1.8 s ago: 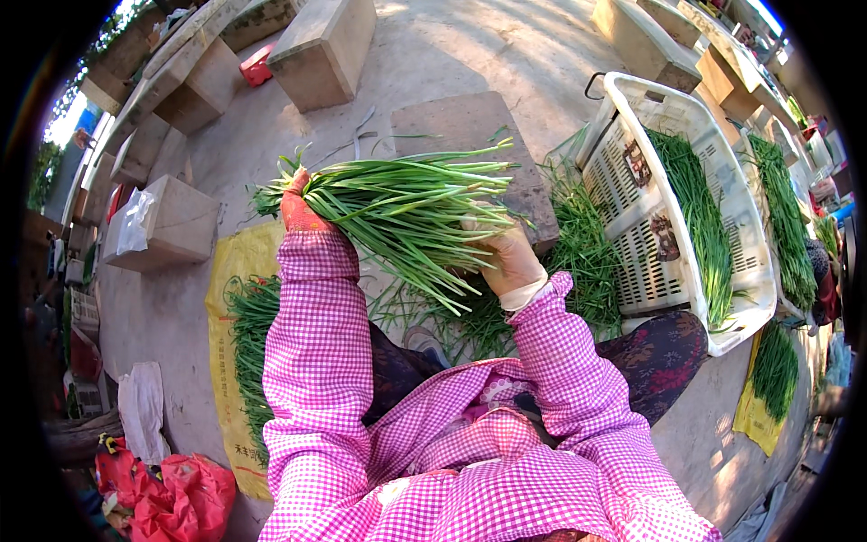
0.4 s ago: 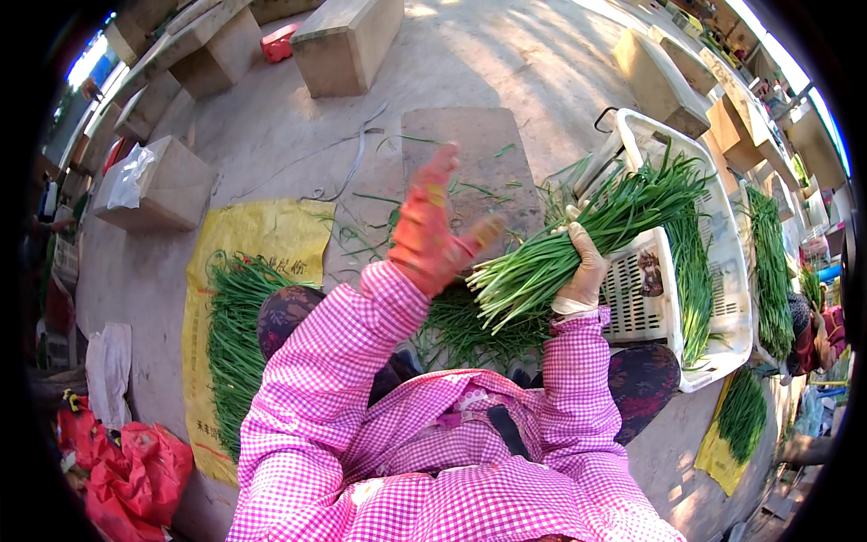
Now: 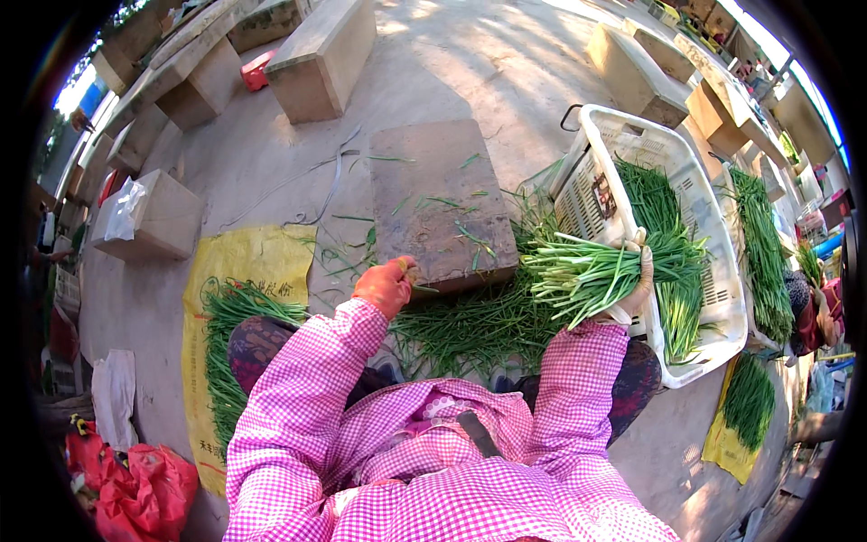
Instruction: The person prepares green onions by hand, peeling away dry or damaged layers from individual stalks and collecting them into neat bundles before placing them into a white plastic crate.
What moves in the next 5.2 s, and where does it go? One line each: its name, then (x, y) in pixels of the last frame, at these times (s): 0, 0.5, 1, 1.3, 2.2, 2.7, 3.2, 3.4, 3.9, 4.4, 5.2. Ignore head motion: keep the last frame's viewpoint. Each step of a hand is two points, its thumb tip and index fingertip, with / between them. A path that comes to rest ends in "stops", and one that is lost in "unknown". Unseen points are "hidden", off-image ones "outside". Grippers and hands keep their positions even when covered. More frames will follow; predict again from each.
bunch of trimmed green onions: (616, 268) (623, 276) (618, 274) (618, 274) (617, 281) (614, 284) (545, 245) (523, 242) (451, 216) (462, 243) (418, 250)
left hand: (417, 277)/(414, 265) (459, 345)/(458, 334) (508, 337)/(521, 309) (533, 344)/(558, 328) (458, 311)/(462, 288) (438, 291)/(433, 287) (478, 341)/(501, 294) (490, 363)/(487, 299) (445, 300)/(426, 282) (451, 323)/(440, 294) (433, 335)/(432, 331)
right hand: (644, 249)/(639, 229) (651, 262)/(647, 225) (645, 263)/(635, 218) (633, 264)/(621, 217) (651, 275)/(641, 218) (647, 274)/(636, 220) (520, 250)/(522, 234) (493, 257)/(499, 236) (468, 269)/(449, 253) (447, 290)/(446, 275) (429, 310)/(423, 295)

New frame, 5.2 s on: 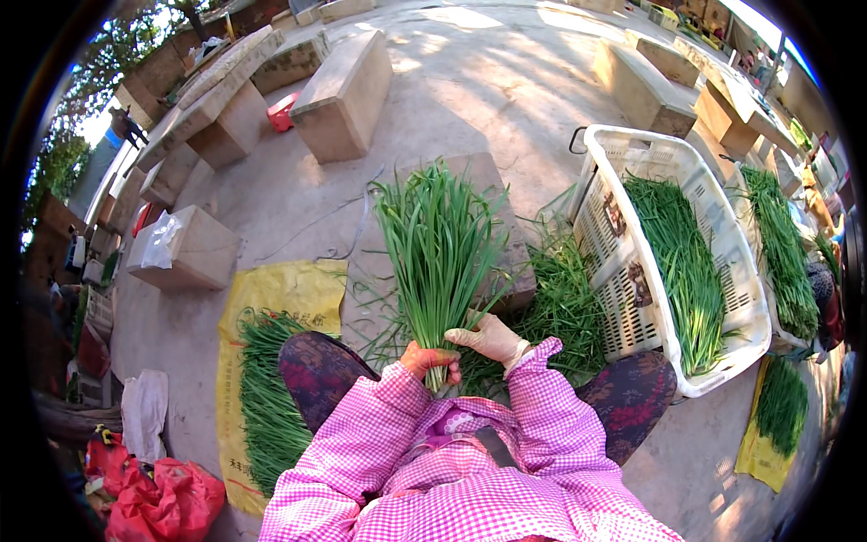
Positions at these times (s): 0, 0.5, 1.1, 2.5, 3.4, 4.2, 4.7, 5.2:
bunch of trimmed green onions: (436, 278) (403, 291) (391, 331) (361, 312) (382, 310) (354, 299) (372, 303) (376, 298)
left hand: (454, 357)/(453, 353) (400, 393)/(401, 384) (317, 371)/(309, 342) (274, 341)/(264, 319) (304, 339)/(296, 313) (290, 343)/(280, 323) (296, 349)/(291, 324) (305, 347)/(300, 325)
right hand: (448, 332)/(443, 320) (513, 272)/(525, 245) (559, 264)/(563, 246) (462, 323)/(467, 316) (498, 287)/(491, 286) (490, 276)/(484, 289) (466, 283)/(460, 288) (409, 313)/(412, 306)

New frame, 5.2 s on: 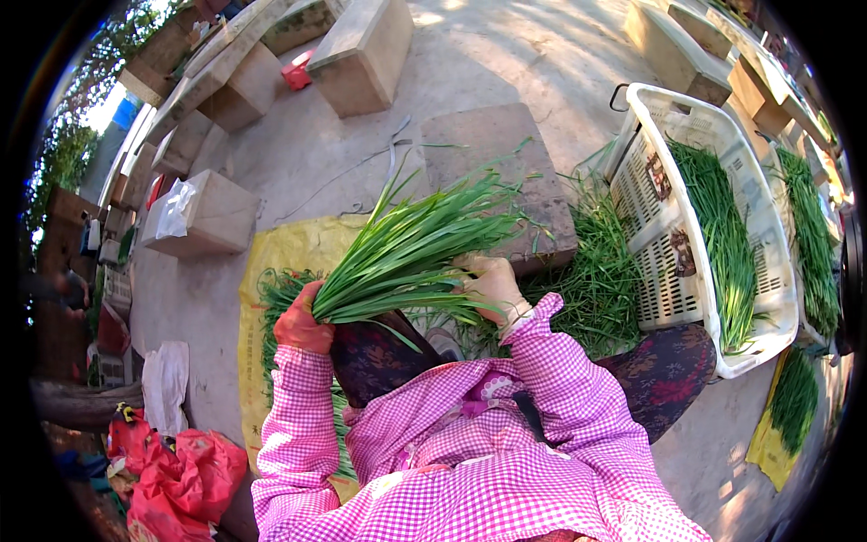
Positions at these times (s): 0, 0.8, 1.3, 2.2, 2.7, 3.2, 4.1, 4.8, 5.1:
bunch of trimmed green onions: (409, 255) (380, 232) (354, 237) (296, 240) (344, 239) (366, 240) (349, 262) (363, 308) (207, 269)
left hand: (333, 310)/(327, 285) (330, 312)/(306, 286) (323, 325)/(315, 296) (318, 336)/(313, 326) (337, 347)/(332, 316) (354, 347)/(349, 306) (273, 308)/(258, 289) (262, 329)/(247, 318) (204, 362)/(199, 350)
right hand: (447, 271)/(450, 263) (474, 246)/(476, 222) (521, 224)/(514, 229) (448, 217)/(441, 201) (470, 140)/(463, 135) (410, 214)/(425, 187) (585, 196)/(577, 187) (498, 251)/(498, 256) (595, 231)/(578, 227)

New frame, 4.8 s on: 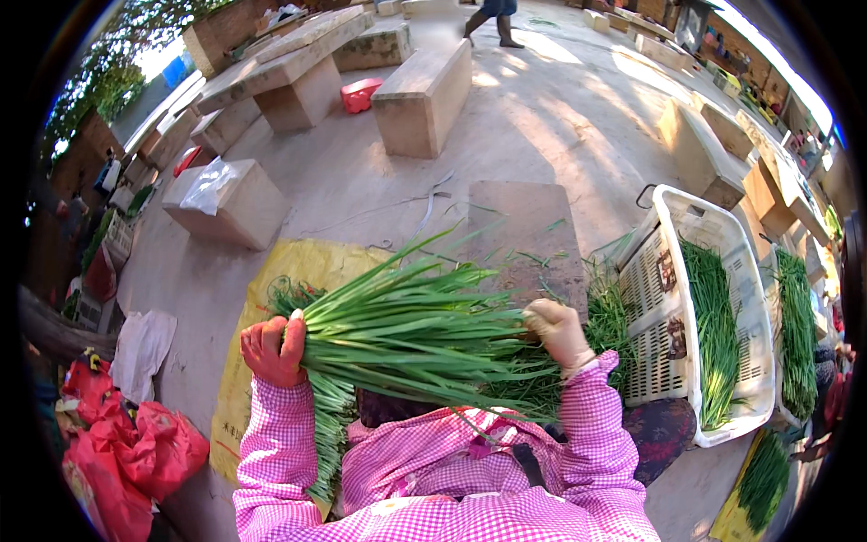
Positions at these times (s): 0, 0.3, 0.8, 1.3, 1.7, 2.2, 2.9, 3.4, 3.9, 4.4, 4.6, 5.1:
bunch of trimmed green onions: (400, 336) (238, 252) (261, 447) (284, 447) (274, 435) hidden hidden hidden hidden hidden hidden hidden
left hand: (301, 328)/(294, 313) (209, 341)/(207, 327) (294, 448)/(297, 451) (320, 446)/(326, 447) (308, 461)/(309, 464) (376, 270)/(378, 257) (680, 361)/(684, 373) (684, 369)/(689, 374) (667, 407)/(691, 424) (684, 400)/(703, 408) (697, 399)/(711, 407) (690, 408)/(702, 414)
right hand: (531, 313)/(529, 317) (609, 312)/(595, 307) (560, 344)/(553, 345) (551, 343)/(544, 343) (560, 344)/(552, 329) (709, 408)/(706, 392) (734, 405)/(738, 401) stops

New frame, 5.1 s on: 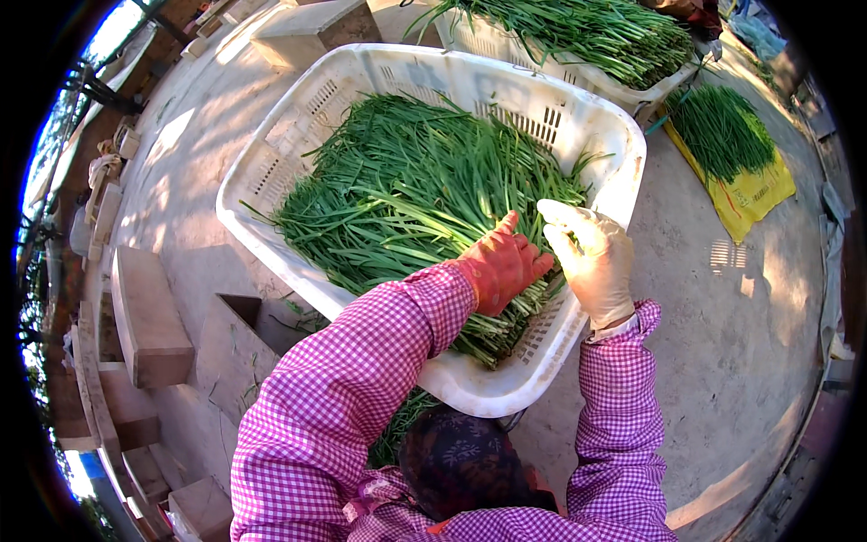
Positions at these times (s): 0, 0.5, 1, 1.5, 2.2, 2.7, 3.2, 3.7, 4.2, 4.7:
bunch of untrimmed green onions: hidden hidden (426, 255) (436, 240) (418, 213) (394, 204) (363, 201) (343, 186) (283, 240) (321, 261)
left hand: (504, 290)/(537, 262) (456, 334)/(517, 293) (473, 321)/(520, 293) (475, 281)/(494, 236) (417, 222)/(404, 160) (391, 202)/(376, 149) (348, 192)/(331, 144) (332, 188)/(296, 154) (266, 278)/(262, 213) (305, 295)/(295, 232)
right hand: (553, 225)/(550, 206) (553, 225)/(551, 209) (553, 225)/(551, 208) (554, 226)/(551, 207) (541, 243)/(493, 180) (494, 221)/(481, 203) (447, 307)/(452, 240) (350, 237)/(388, 158) (284, 319)/(285, 172) (320, 294)/(321, 211)

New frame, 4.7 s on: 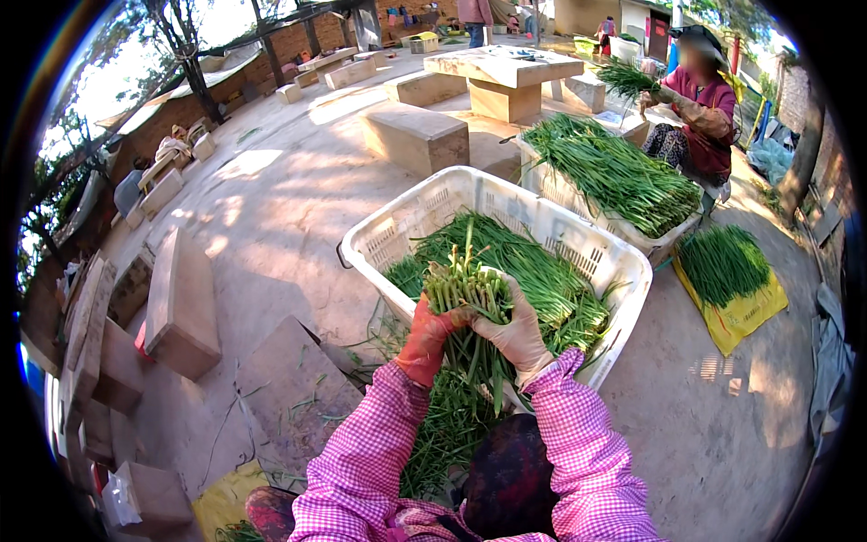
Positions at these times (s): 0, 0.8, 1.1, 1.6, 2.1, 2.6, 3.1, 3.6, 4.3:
bunch of untrimmed green onions: (463, 305) (437, 318) (420, 300) (270, 367) (257, 368) (356, 415) (255, 373) (287, 393) (243, 412)
handful of untrimmed green onions: hidden (513, 326) (582, 288) (571, 293) (547, 334) hidden hidden hidden hidden
left hand: (473, 312)/(466, 278) (454, 315)/(446, 285) (349, 274)/(361, 269) (186, 377)/(191, 367) (185, 394)/(187, 386) (337, 529)/(299, 451) (285, 450)/(265, 400) (288, 410)/(289, 396) (239, 414)/(229, 406)
right hand: (469, 319)/(489, 271) (474, 328)/(492, 300) (590, 252)/(600, 234) (533, 343)/(526, 315) (376, 438)/(365, 411) (354, 372)/(335, 373) (248, 439)/(241, 403) (273, 431)/(272, 412) (305, 447)/(296, 390)

